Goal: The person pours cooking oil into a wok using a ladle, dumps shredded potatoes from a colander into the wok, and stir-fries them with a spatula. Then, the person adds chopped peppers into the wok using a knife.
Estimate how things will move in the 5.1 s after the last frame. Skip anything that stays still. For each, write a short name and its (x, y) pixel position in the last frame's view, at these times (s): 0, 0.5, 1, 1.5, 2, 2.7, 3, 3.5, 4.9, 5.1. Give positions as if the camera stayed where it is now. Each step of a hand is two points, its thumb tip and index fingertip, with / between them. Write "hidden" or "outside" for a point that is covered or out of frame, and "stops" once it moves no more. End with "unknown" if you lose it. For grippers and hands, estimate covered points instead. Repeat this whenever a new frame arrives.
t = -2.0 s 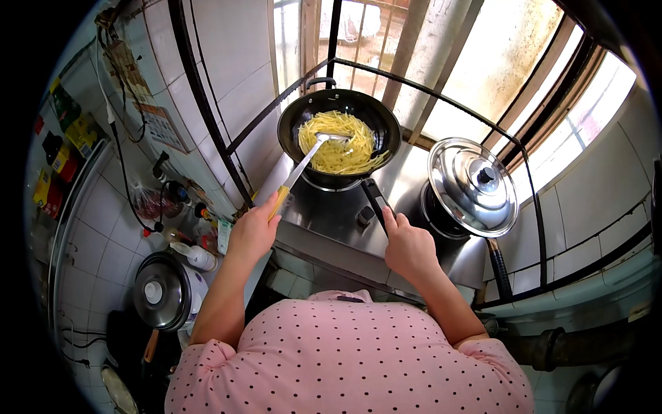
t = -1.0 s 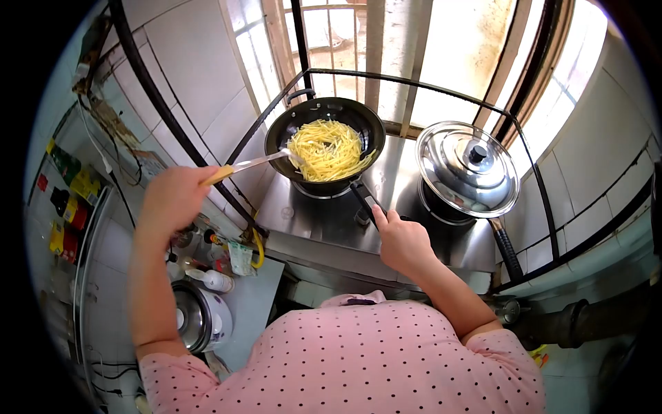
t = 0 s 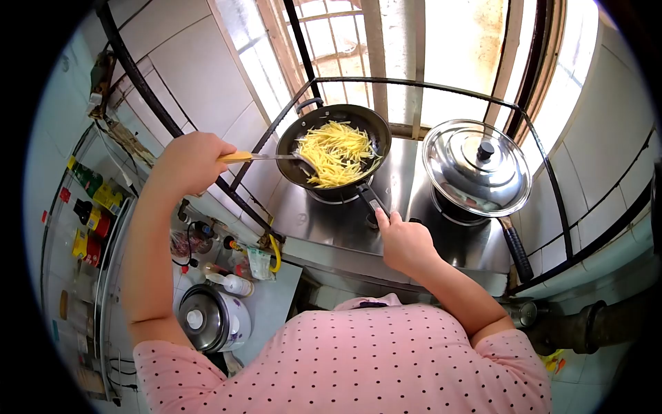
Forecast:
metal spatula with yellow handle: (264, 157) (271, 143) (291, 132) (320, 134) (294, 152) (304, 188) (308, 191) stops
shredded potatoes: (337, 153) (337, 150) (351, 149) (351, 158) (344, 160) stops
left hand: (228, 167)/(232, 162) (262, 117)/(255, 122) (256, 140)/(257, 130) (274, 143)/(288, 135) (248, 180)/(266, 160) (293, 232)/(296, 215) (307, 236)/(302, 213) (285, 265)/(265, 244) outside outside
right hand: (395, 242)/(384, 211) (393, 236)/(383, 211) (393, 236)/(384, 210) (393, 238)/(384, 212) (385, 240)/(383, 210) (379, 245)/(379, 210) (377, 245)/(373, 211) (351, 251)/(335, 228) outside outside

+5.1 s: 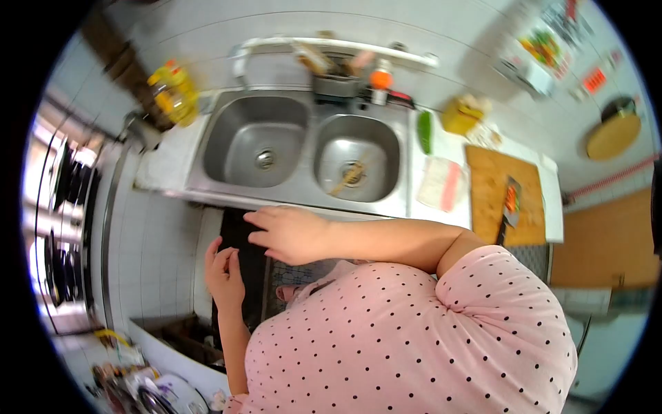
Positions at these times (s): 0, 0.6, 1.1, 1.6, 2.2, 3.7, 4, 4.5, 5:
metal spatula with yellow handle: (52, 286) (52, 286) (52, 286) (52, 286) (52, 286) (52, 286) (51, 284) hidden (40, 267)
cleaver with black handle: (510, 209) (510, 209) (514, 210) (514, 204) (462, 196) hidden hidden hidden hidden
chopped red and green peppers: (512, 198) (512, 198) (516, 200) (515, 196) (459, 186) hidden hidden hidden (44, 265)
left hand: (233, 255)/(234, 250) (398, 210)/(402, 204) (478, 234)/(476, 228) (500, 214)/(495, 223) (438, 239)/(436, 248) unknown
right hand: (271, 254)/(255, 239) (471, 226)/(477, 213) (496, 239)/(508, 228) (490, 237)/(496, 225) (472, 242)/(469, 232) (55, 267)/(57, 267) (49, 290)/(53, 294) unknown

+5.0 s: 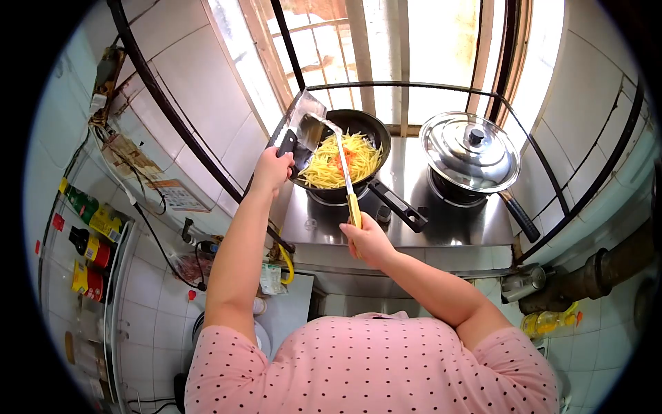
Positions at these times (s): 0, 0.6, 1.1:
metal spatula with yellow handle: (345, 174) (355, 175) (356, 188)
left hand: (290, 153)/(290, 157) (284, 153)/(284, 156) (280, 178)/(276, 163)

